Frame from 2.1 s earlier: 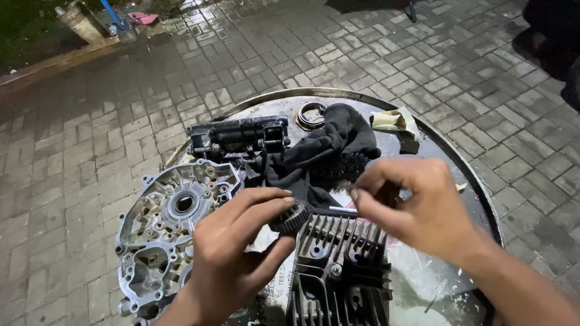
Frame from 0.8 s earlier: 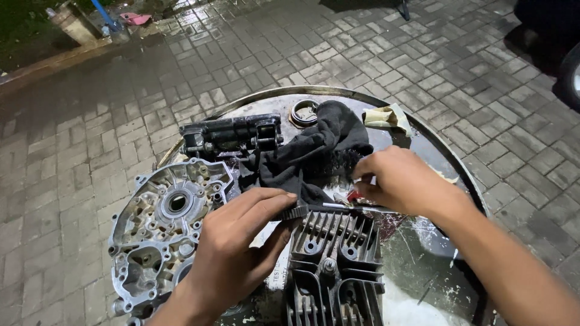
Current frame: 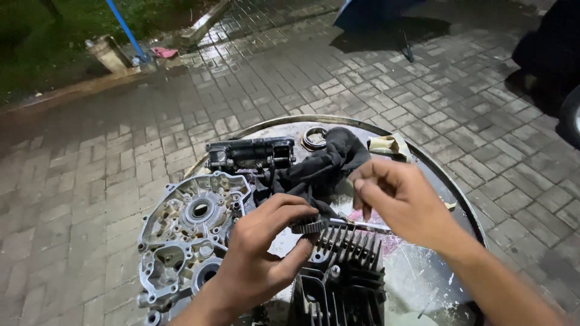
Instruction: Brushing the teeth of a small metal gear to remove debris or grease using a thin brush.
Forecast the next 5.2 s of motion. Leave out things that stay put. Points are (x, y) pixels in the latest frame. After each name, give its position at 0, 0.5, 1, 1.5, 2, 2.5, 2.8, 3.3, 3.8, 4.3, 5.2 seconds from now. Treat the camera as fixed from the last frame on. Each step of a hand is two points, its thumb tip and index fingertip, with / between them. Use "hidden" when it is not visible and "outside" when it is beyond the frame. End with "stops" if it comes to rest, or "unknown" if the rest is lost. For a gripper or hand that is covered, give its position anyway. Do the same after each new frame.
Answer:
small metal gear: (307, 224) (303, 215) (306, 224) (313, 240) (314, 240) (314, 245) (310, 235) (316, 242) (316, 246) (318, 251) (314, 240)
small dark piece of sandpaper: (347, 186) (332, 207) (332, 218) (333, 238) (333, 242) (334, 243) (329, 250) (337, 245) (335, 247) (337, 249) (342, 239)
left hand: (311, 240)/(315, 213) (314, 229)/(316, 202) (312, 231)/(315, 211) (321, 244)/(331, 221) (317, 249)/(328, 223) (319, 251)/(330, 229) (312, 243)/(323, 221) (322, 249)/(331, 227) (322, 250)/(330, 230) (322, 253)/(333, 235) (319, 247)/(324, 223)
right hand: (359, 185)/(351, 197) (348, 205)/(327, 203) (337, 224)/(339, 221) (334, 243)/(341, 242) (339, 246)/(343, 245) (339, 246)/(347, 246) (334, 258)/(341, 261) (339, 252)/(357, 250) (339, 255)/(349, 255) (342, 255)/(354, 254) (345, 242)/(360, 244)

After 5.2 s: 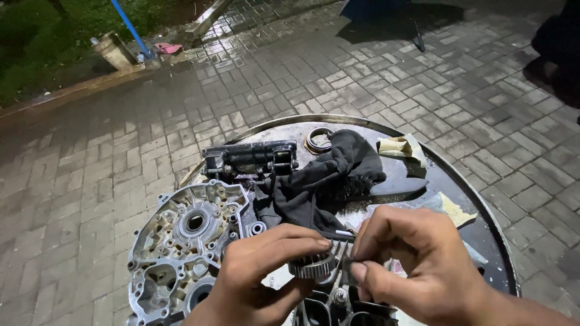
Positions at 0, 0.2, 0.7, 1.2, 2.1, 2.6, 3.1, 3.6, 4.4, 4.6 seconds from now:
small dark piece of sandpaper: (346, 264) (343, 269) (343, 275) (341, 263) (343, 276) (344, 263) (346, 277) (344, 269) (342, 269) (342, 265)
left hand: (319, 272)/(324, 246) (319, 279)/(330, 250) (323, 277)/(339, 254) (326, 278)/(336, 251) (324, 284)/(336, 257) (325, 280)/(336, 256) (326, 282)/(334, 257) (323, 278)/(337, 258) (317, 276)/(337, 256) (324, 276)/(336, 254)
right hand: (349, 268)/(367, 269) (346, 277)/(368, 275) (342, 278)/(365, 283) (340, 266)/(359, 275) (341, 280)/(367, 283) (344, 268)/(363, 275) (349, 280)/(382, 278) (346, 274)/(373, 275) (344, 274)/(367, 277) (344, 272)/(369, 277)

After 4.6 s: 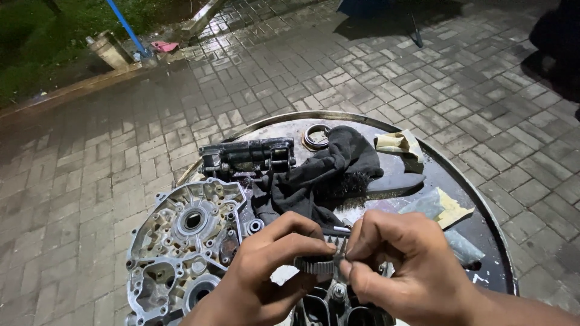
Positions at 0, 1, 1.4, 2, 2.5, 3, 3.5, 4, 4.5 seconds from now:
small metal gear: (315, 264) (311, 254) (314, 261) (312, 255) (312, 249) (305, 243) (307, 250) stops
small dark piece of sandpaper: (339, 260) (342, 256) (338, 262) (331, 243) (333, 237) (330, 231) (335, 237) stops
left hand: (321, 271)/(332, 249) (322, 270)/(319, 240) (322, 274)/(325, 245) (311, 257)/(319, 239) (314, 248)/(323, 233) (309, 244)/(315, 227) (312, 248)/(320, 233) (307, 248)/(319, 236) (306, 250)/(317, 237)
right hand: (341, 267)/(365, 271) (344, 258)/(348, 252) (341, 267)/(349, 265) (336, 249)/(336, 240) (336, 246)/(337, 234) (336, 242)/(338, 233) (341, 241)/(349, 242) stops

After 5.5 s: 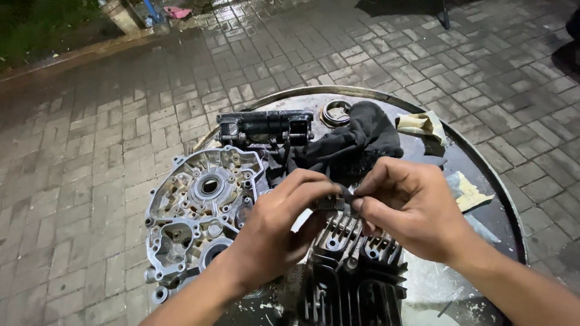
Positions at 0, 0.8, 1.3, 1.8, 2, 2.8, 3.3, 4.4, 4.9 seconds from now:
small metal gear: (324, 202) (341, 165) (335, 169) (336, 172) (336, 173) (339, 176) (342, 179) (344, 174) (345, 174)
small dark piece of sandpaper: (349, 197) (355, 162) (352, 176) (354, 175) (353, 176) (359, 174) (359, 180) hidden (361, 183)
left hand: (321, 214)/(337, 188) (334, 176)/(348, 158) (328, 173)/(346, 156) (327, 172)/(346, 157) (328, 171)/(348, 158) (334, 178)/(355, 165) (337, 181)/(356, 166) (328, 172)/(346, 164) (336, 171)/(356, 162)
right hand: (353, 205)/(363, 204) (363, 164)/(358, 160) (356, 179)/(354, 177) (361, 180)/(358, 174) (362, 180)/(360, 175) (365, 173)/(366, 174) (368, 181)/(366, 181) (355, 198)/(357, 196) (368, 187)/(365, 184)

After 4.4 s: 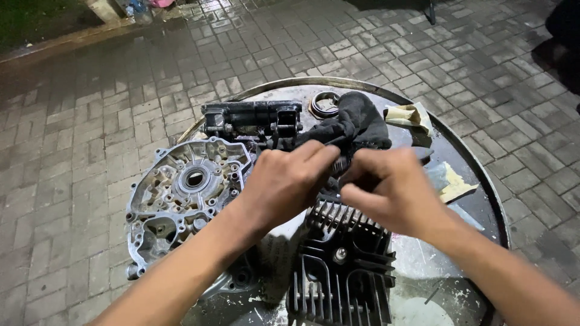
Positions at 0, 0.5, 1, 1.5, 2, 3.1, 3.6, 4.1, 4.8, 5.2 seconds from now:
small metal gear: (333, 165) (335, 164) (335, 165) (340, 169) (340, 186) (333, 192) (335, 198) (335, 200) (340, 201) (340, 199)
small dark piece of sandpaper: hidden (351, 173) (349, 171) (365, 148) (366, 150) (359, 185) (358, 188) hidden hidden (367, 165)
left hand: (318, 163)/(336, 155) (326, 161)/(346, 152) (337, 166)/(343, 149) (345, 177)/(347, 155) (353, 195)/(357, 171) (344, 207)/(356, 184) (346, 212)/(352, 201) (345, 214)/(353, 199) (352, 217)/(359, 198) (349, 212)/(357, 194)
right hand: (345, 189)/(347, 186) (358, 177)/(355, 174) (350, 175)/(355, 172) (367, 153)/(371, 150) (367, 155)/(374, 154) (358, 186)/(363, 196) (361, 187)/(368, 198) (356, 195)/(365, 203) (371, 159)/(372, 165) (368, 170)/(374, 159)

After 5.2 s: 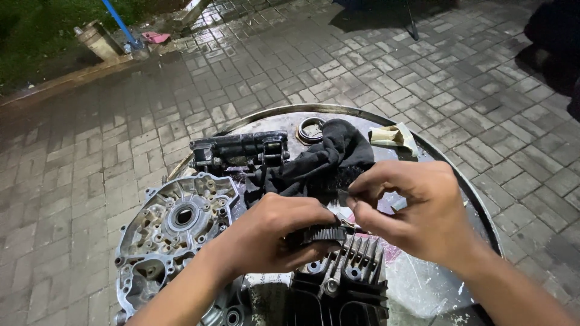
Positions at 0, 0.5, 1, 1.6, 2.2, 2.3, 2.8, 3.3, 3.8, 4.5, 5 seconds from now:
small dark piece of sandpaper: (345, 197) (337, 230) (339, 225) (336, 228) (338, 229) (338, 228) (343, 236) (340, 230) (337, 226) (338, 222) (336, 220)
left hand: (331, 246)/(338, 227) (328, 243)/(335, 225) (327, 240)/(333, 223) (326, 247)/(335, 225) (329, 245)/(334, 223) (325, 244)/(334, 222) (327, 235)/(332, 210) (334, 241)/(339, 215) (330, 241)/(334, 217) stops
right hand: (347, 203)/(351, 192) (336, 227)/(349, 231) (348, 231)/(351, 232) (346, 233)/(346, 238) (346, 235)/(351, 241) (345, 235)/(352, 242) (349, 238)/(356, 241) (341, 231)/(353, 230) (343, 234)/(352, 236) (344, 232)/(348, 232) (344, 224)/(350, 225)

